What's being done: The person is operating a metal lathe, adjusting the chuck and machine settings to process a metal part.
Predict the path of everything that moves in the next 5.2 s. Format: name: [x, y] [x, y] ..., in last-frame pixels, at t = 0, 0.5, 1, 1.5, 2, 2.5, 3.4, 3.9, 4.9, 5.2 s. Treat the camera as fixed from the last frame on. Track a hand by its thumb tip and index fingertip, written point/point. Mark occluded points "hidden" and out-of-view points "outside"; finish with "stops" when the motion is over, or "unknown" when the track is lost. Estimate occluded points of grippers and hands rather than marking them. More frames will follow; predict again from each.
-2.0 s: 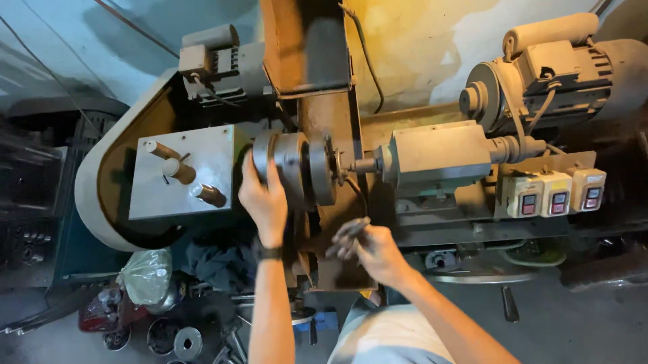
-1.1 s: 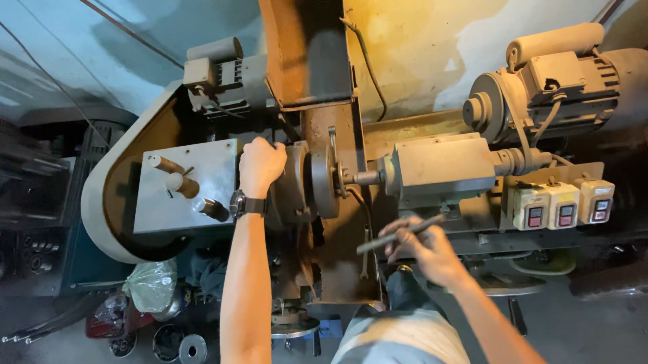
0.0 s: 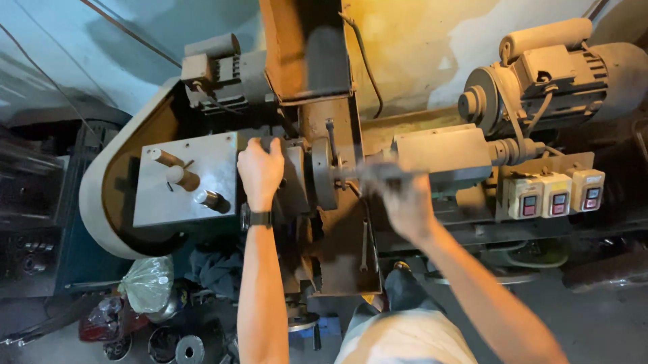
T-handle chuck key: [385, 172] [364, 243] [375, 242] [382, 138] [335, 109] [335, 107] [372, 216] [364, 251] [339, 269] [349, 264]
round metal lathe chuck: [292, 177] [289, 183] [290, 178] [291, 179] [294, 180] [296, 178] [287, 178] [274, 180] [274, 180] [286, 185]
small metal handwheel: [299, 322] [299, 322] [299, 322] [299, 322] [299, 322] [299, 322] [299, 322] [299, 322] [277, 317] [297, 317]
left hand: [275, 141]/[263, 145] [287, 231]/[261, 227] [274, 156]/[257, 150] [274, 156]/[259, 147] [278, 140]/[266, 151] [279, 139]/[269, 151] [279, 167]/[260, 158] [288, 237]/[269, 227] [269, 308]/[256, 323] [287, 182]/[274, 168]
right hand: [392, 174]/[366, 168] [352, 243]/[352, 251] [368, 242]/[367, 244] [376, 124]/[379, 139] [330, 107]/[336, 119] [331, 104]/[335, 117] [368, 210]/[367, 217] [359, 247]/[358, 253] [333, 278]/[336, 280] [346, 272]/[342, 270]

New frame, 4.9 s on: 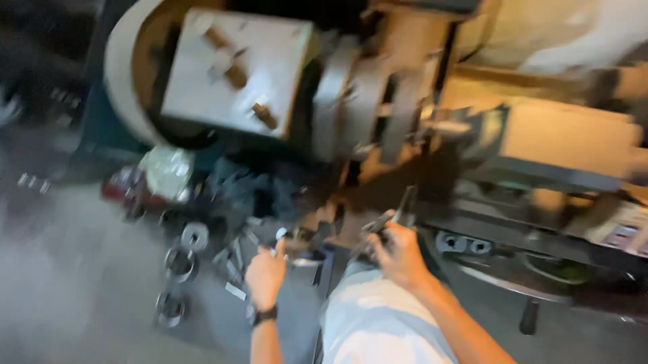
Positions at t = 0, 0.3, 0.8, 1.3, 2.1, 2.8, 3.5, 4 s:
T-handle chuck key: [375, 231] [387, 229] [411, 223] [405, 220] [486, 53] [443, 27] [441, 193] [423, 208]
round metal lathe chuck: [354, 104] [359, 123] [350, 118] [362, 123] [343, 117] stops
small metal handwheel: [294, 257] [379, 311] stops
left hand: [285, 243]/[268, 252] [350, 119]/[339, 96] [327, 115]/[306, 95] [331, 142]/[309, 119] [333, 69]/[315, 71] [338, 63]/[323, 82] [327, 184]/[299, 172] [332, 100]/[312, 84]
right hand: [366, 238]/[368, 241] [382, 236]/[378, 233] [404, 225]/[400, 224] [400, 222]/[396, 221] [477, 44]/[474, 68] [431, 24]/[431, 47] [438, 183]/[430, 188] [419, 201]/[414, 204]

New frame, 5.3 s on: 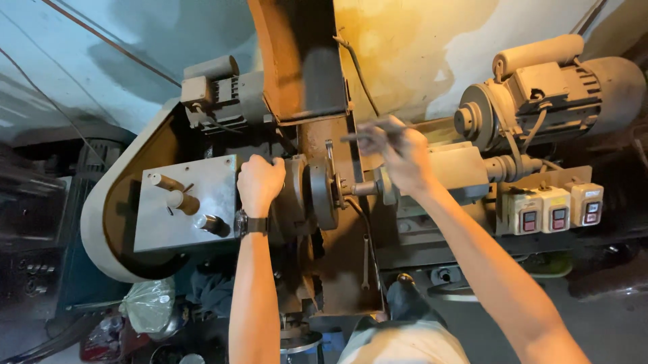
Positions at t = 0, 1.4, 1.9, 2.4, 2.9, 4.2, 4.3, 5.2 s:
T-handle chuck key: [377, 132] [357, 260] [356, 263] [352, 275] [323, 298] [364, 267] [366, 269] [356, 279]
small metal handwheel: [299, 343] [299, 343] [299, 343] [299, 343] [277, 346] [304, 342] stops
left hand: [274, 163]/[265, 171] [284, 241]/[258, 234] [274, 161]/[259, 164] [295, 278]/[281, 268] [275, 333]/[262, 348] [269, 156]/[259, 167] [270, 163]/[257, 165] [272, 190]/[254, 179]
right hand: [363, 127]/[356, 137] [352, 259]/[351, 260] [348, 263]/[349, 268] [349, 279]/[346, 277] [315, 299]/[327, 314] [358, 274]/[356, 275] [361, 274]/[358, 275] [353, 283]/[350, 284]

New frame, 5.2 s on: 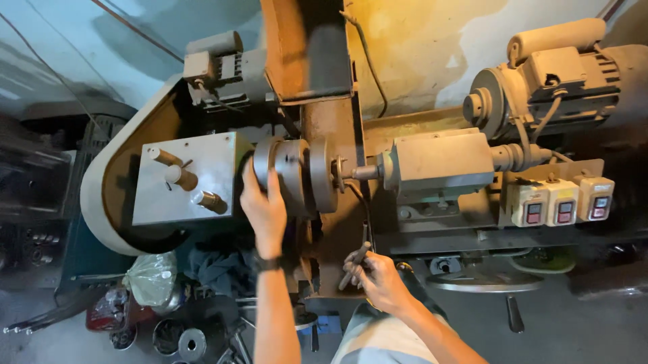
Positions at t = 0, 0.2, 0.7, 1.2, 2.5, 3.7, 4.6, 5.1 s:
T-handle chuck key: [354, 265] [349, 274] [317, 280] [306, 294] [346, 261] [307, 288] [327, 272] [347, 262]
small metal handwheel: [303, 322] [303, 322] [285, 318] [285, 319] [279, 327] stops
left hand: [273, 173]/[256, 161] [289, 247]/[268, 234] [282, 308]/[271, 324] [281, 317]/[260, 325] [289, 242]/[273, 231] [280, 310]/[263, 324] [284, 292]/[263, 286] [273, 148]/[258, 148]
right hand: [352, 269]/[348, 270] [350, 278]/[343, 275] [309, 284]/[312, 296] [295, 294]/[300, 305] [343, 264]/[340, 265] [298, 291]/[308, 304] [324, 283]/[318, 282] [341, 269]/[337, 270]

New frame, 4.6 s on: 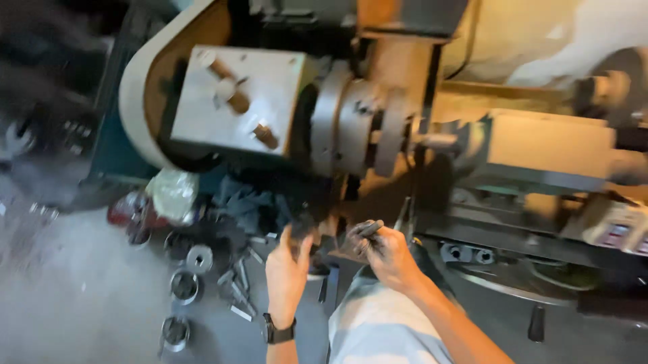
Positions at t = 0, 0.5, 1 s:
T-handle chuck key: [364, 233] [388, 227] [380, 235]
round metal lathe chuck: [348, 123] [341, 127] [336, 130]
left hand: [312, 241]/[290, 231] [335, 83]/[316, 79] [330, 197]/[308, 184]
right hand: [359, 243]/[353, 241] [381, 233]/[375, 233] [379, 240]/[374, 240]

